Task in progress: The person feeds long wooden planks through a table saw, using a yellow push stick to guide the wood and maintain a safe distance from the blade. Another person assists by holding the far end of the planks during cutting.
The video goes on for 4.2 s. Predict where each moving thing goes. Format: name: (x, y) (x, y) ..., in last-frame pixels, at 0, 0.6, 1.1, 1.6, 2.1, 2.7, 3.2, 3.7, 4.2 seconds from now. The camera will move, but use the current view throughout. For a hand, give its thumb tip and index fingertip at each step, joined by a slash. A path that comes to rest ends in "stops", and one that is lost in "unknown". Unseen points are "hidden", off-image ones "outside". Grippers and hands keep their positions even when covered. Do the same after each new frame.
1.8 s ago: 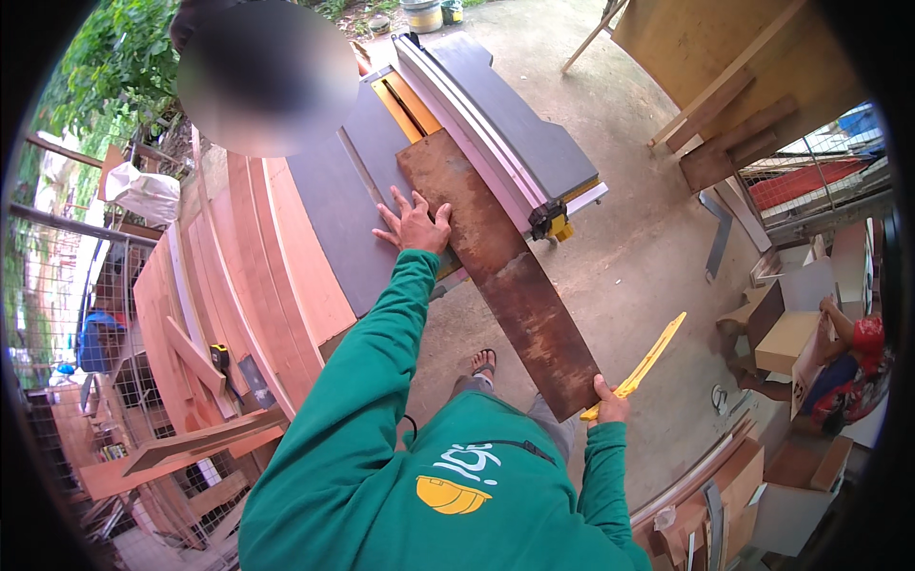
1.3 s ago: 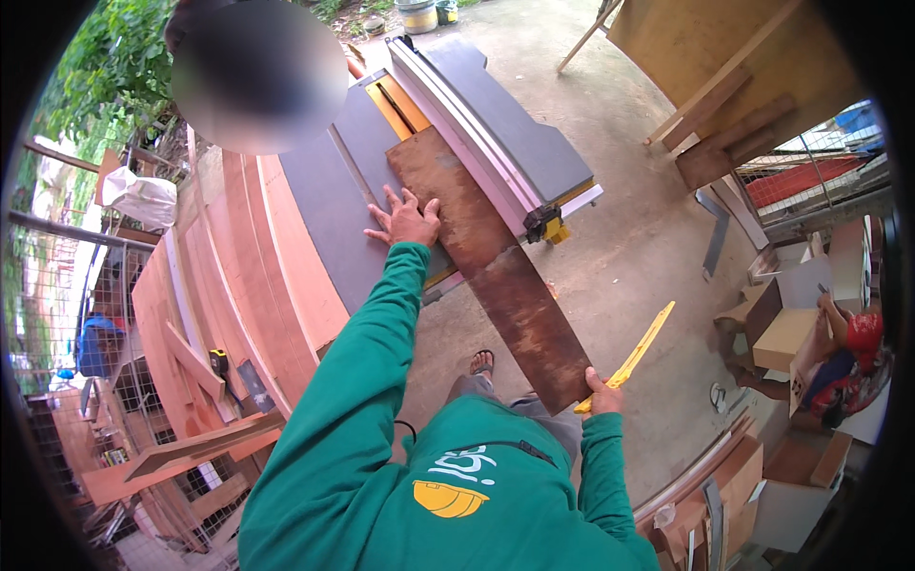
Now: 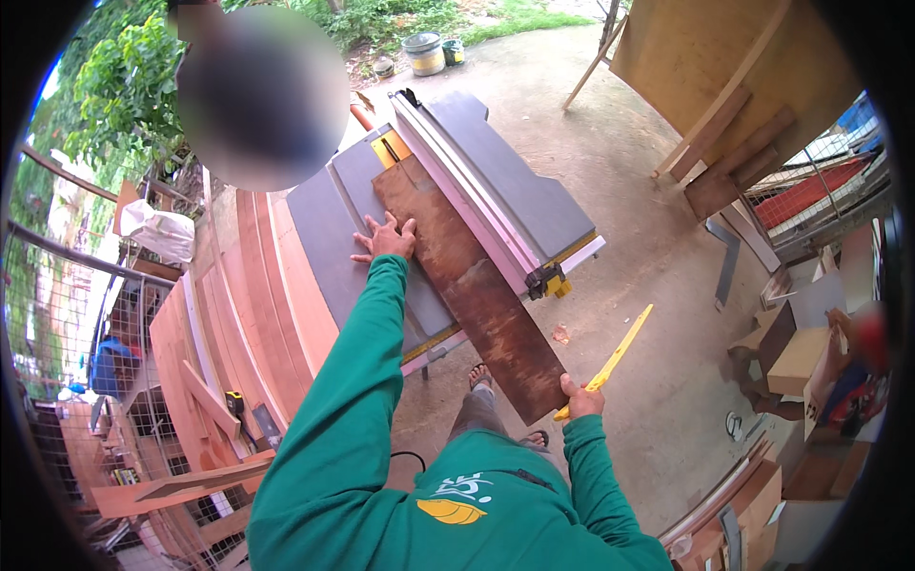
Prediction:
long dark brown wooden plank: (466, 283) (455, 266) (459, 268) (451, 258) (444, 247) (438, 240) (435, 233) (436, 229) (438, 223)
yellow plastic push stick: (610, 364) (599, 347) (599, 346) (582, 344) (575, 333) (567, 328) (562, 325) (558, 323) (554, 315)
right hand: (562, 375)/(578, 382) (551, 356)/(567, 364) (550, 379)/(556, 385) (543, 371)/(551, 376) (534, 359)/(545, 362) (526, 351)/(538, 352) (522, 338)/(532, 348) (520, 327)/(530, 338) (515, 322)/(523, 333)

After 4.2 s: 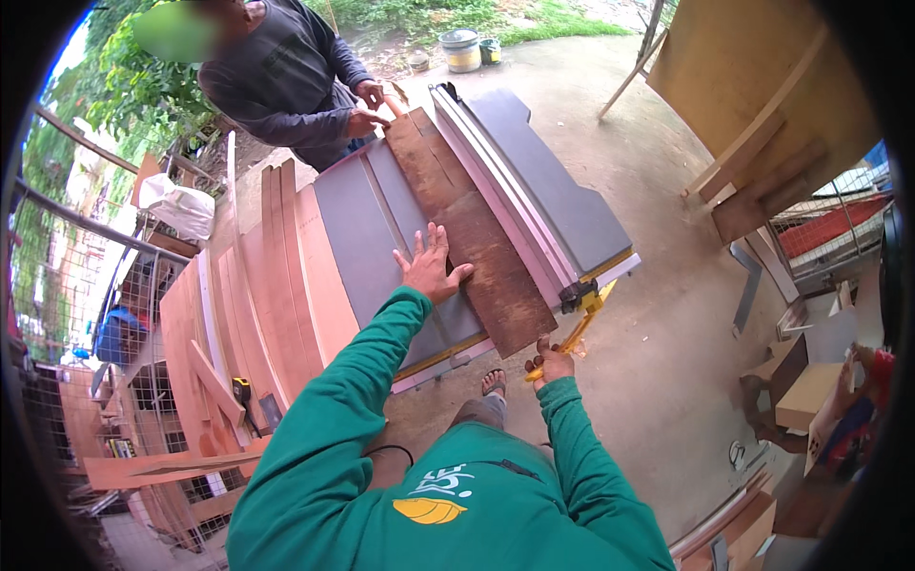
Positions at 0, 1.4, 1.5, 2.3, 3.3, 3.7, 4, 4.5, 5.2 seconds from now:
long dark brown wooden plank: (467, 226) (459, 229) (458, 228) (450, 216) (432, 177) (421, 163) (416, 156) (409, 146) (406, 135)
yellow plastic push stick: (578, 330) (580, 385) (574, 383) (569, 367) (546, 311) (530, 283) (522, 267) (514, 245) (504, 231)
right hand: (537, 334)/(545, 346) (598, 459)/(606, 450) (597, 455)/(605, 447) (596, 440)/(604, 435) (580, 382)/(592, 378) (566, 349)/(577, 348) (559, 331)/(570, 332) (553, 301)/(567, 301) (537, 286)/(553, 288)

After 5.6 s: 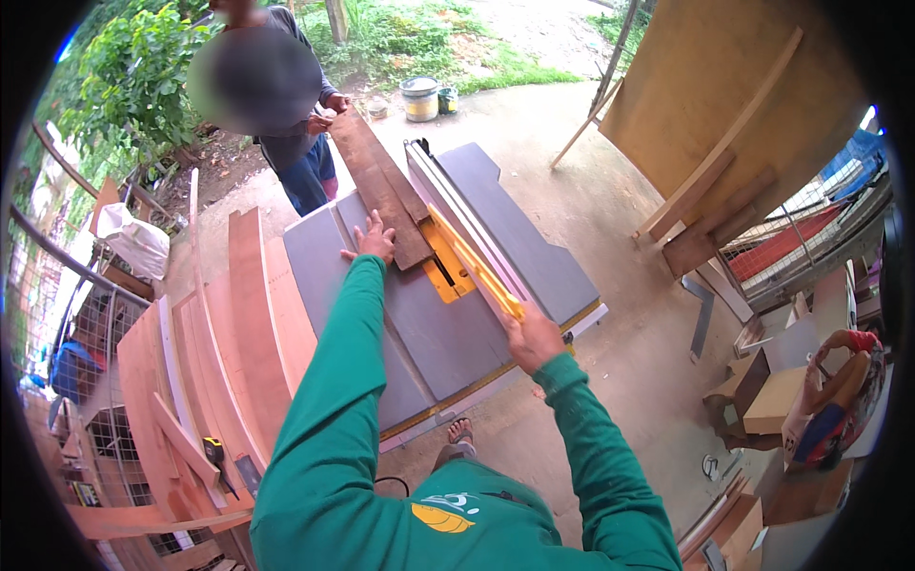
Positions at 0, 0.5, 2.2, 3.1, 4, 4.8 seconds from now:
long dark brown wooden plank: (377, 186) (390, 245) (402, 433) (528, 437) (522, 400) (506, 374)
yellow plastic push stick: (475, 261) (678, 341) (650, 523) (658, 492) (635, 466) (622, 453)
left hand: (391, 232)/(374, 210) (409, 311)/(391, 279) (414, 496)/(444, 481) (468, 427)/(446, 411) (475, 350)/(427, 330) (458, 320)/(420, 312)
right hand: (510, 318)/(522, 319) (660, 433)/(656, 435) (638, 541)/(634, 548) (606, 521)/(617, 517) (609, 487)/(607, 483) (589, 468)/(590, 468)

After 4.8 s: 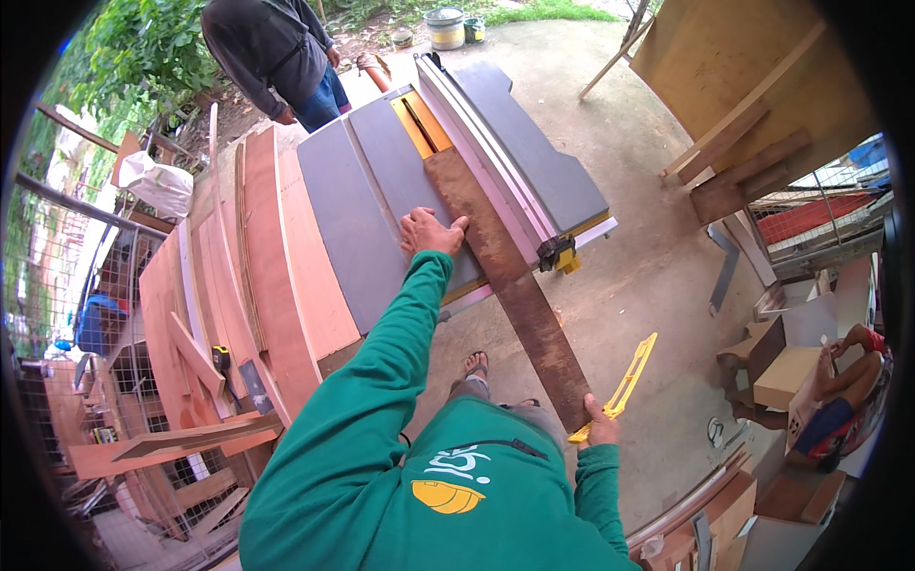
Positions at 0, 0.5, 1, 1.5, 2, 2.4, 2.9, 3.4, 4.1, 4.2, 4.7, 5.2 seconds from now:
long dark brown wooden plank: (509, 281) (499, 264) (495, 253) (483, 237) (481, 228) (476, 227) (471, 214) (465, 202) (460, 194) (458, 196) (462, 192) (458, 184)
yellow plastic push stick: (625, 387) (618, 373) (616, 365) (607, 348) (601, 338) (598, 335) (590, 315) (577, 294) (498, 265) (495, 261) (540, 231) (526, 207)
left hand: (464, 223)/(427, 214) (452, 206)/(420, 204) (470, 235)/(435, 225) (459, 216)/(428, 210) (465, 216)/(430, 206) (474, 235)/(428, 218) (463, 218)/(419, 205) (452, 200)/(405, 191) (449, 201)/(408, 191) (450, 201)/(410, 190) (451, 195)/(405, 188) (447, 185)/(398, 181)
right hand: (588, 397)/(591, 399) (573, 375)/(580, 385) (567, 362)/(576, 375) (558, 345)/(569, 361) (552, 331)/(562, 347) (548, 326)/(559, 346) (534, 307)/(553, 324) (527, 286)/(541, 308) (544, 331)/(549, 321) (544, 324)/(548, 315) (538, 316)/(550, 313) (531, 298)/(545, 295)

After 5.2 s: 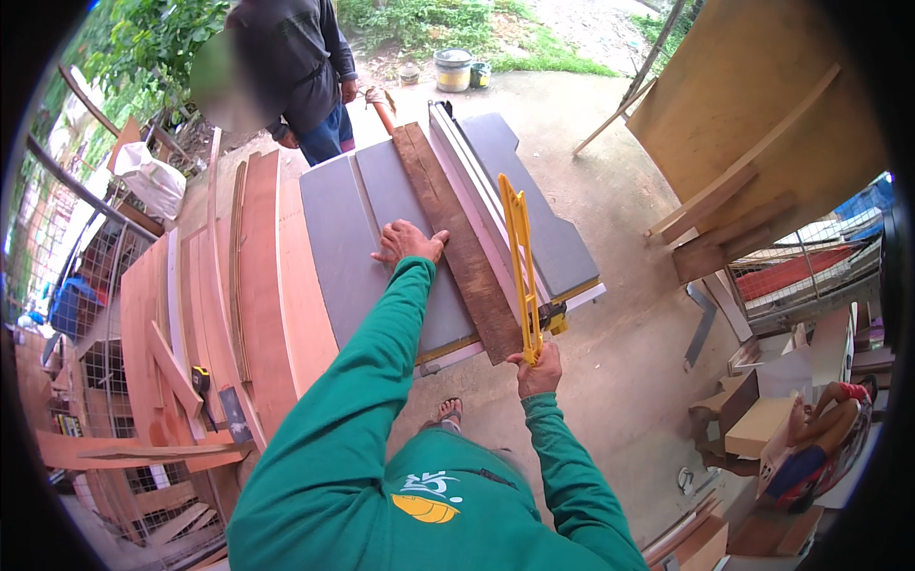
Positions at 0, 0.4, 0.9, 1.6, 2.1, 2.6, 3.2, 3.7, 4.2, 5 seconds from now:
long dark brown wooden plank: (457, 238) (454, 231) (449, 224) (444, 216) (455, 223) (452, 225) (445, 212) (435, 195) (417, 172) (394, 142)
yellow plastic push stick: (520, 267) (513, 255) (506, 244) (515, 264) (540, 393) (533, 382) (532, 365) (525, 334) (512, 296) (498, 260)
left hand: (446, 237)/(397, 227) (455, 262)/(407, 244) (453, 256)/(405, 239) (447, 258)/(401, 243) (450, 257)/(408, 241) (452, 259)/(409, 240) (448, 249)/(400, 233) (445, 249)/(398, 232) (426, 263)/(395, 240) (358, 281)/(345, 269)
right hand: (517, 355)/(532, 352) (515, 345)/(529, 342) (506, 336)/(531, 324) (516, 363)/(539, 347) (562, 466)/(571, 454) (556, 453)/(566, 443) (558, 439)/(570, 432) (553, 403)/(569, 400) (544, 359)/(564, 361) (531, 319)/(551, 322)

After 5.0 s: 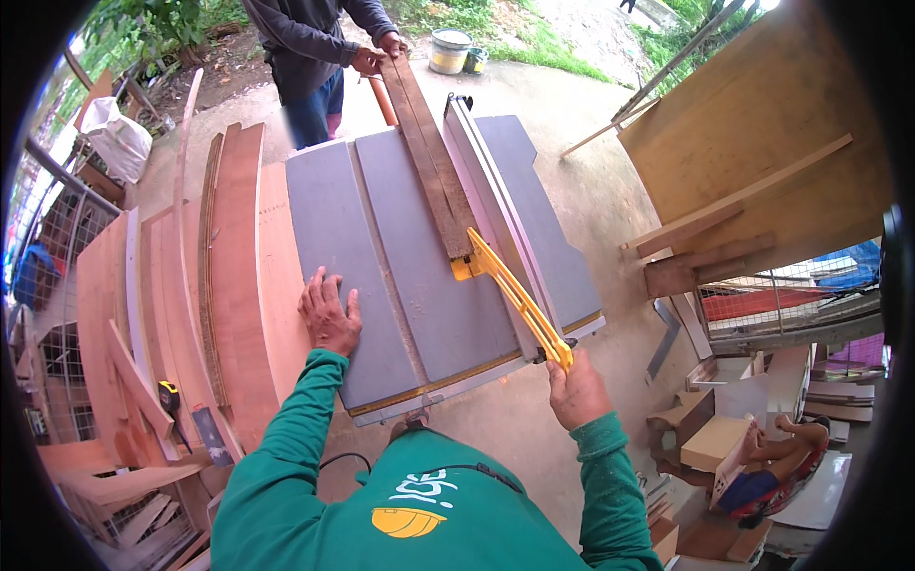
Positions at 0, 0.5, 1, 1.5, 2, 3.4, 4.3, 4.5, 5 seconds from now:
long dark brown wooden plank: (432, 153) (422, 145) (420, 135) (360, 111) hidden hidden hidden hidden hidden
yellow plastic push stick: (520, 297) (514, 281) (502, 257) (635, 332) hidden hidden (695, 382) (671, 395) (708, 389)
short brown wooden board: (669, 276) (669, 276) (669, 276) (669, 276) (669, 276) (669, 276) (669, 276) (669, 276) (660, 258)
left hand: (351, 294)/(336, 279) (353, 295)/(340, 279) (353, 290)/(340, 275) (358, 330)/(337, 296) (398, 476)/(401, 466) (685, 304)/(687, 296) (809, 358)/(822, 352) (791, 411)/(807, 416) (729, 304)/(745, 275)
right hand: (551, 364)/(569, 366) (546, 347)/(564, 352) (529, 316)/(548, 317) (606, 395)/(615, 389) (487, 555)/(488, 559) (648, 423)/(646, 429) (690, 380)/(683, 387) (668, 386)/(659, 393) (693, 404)/(689, 409)

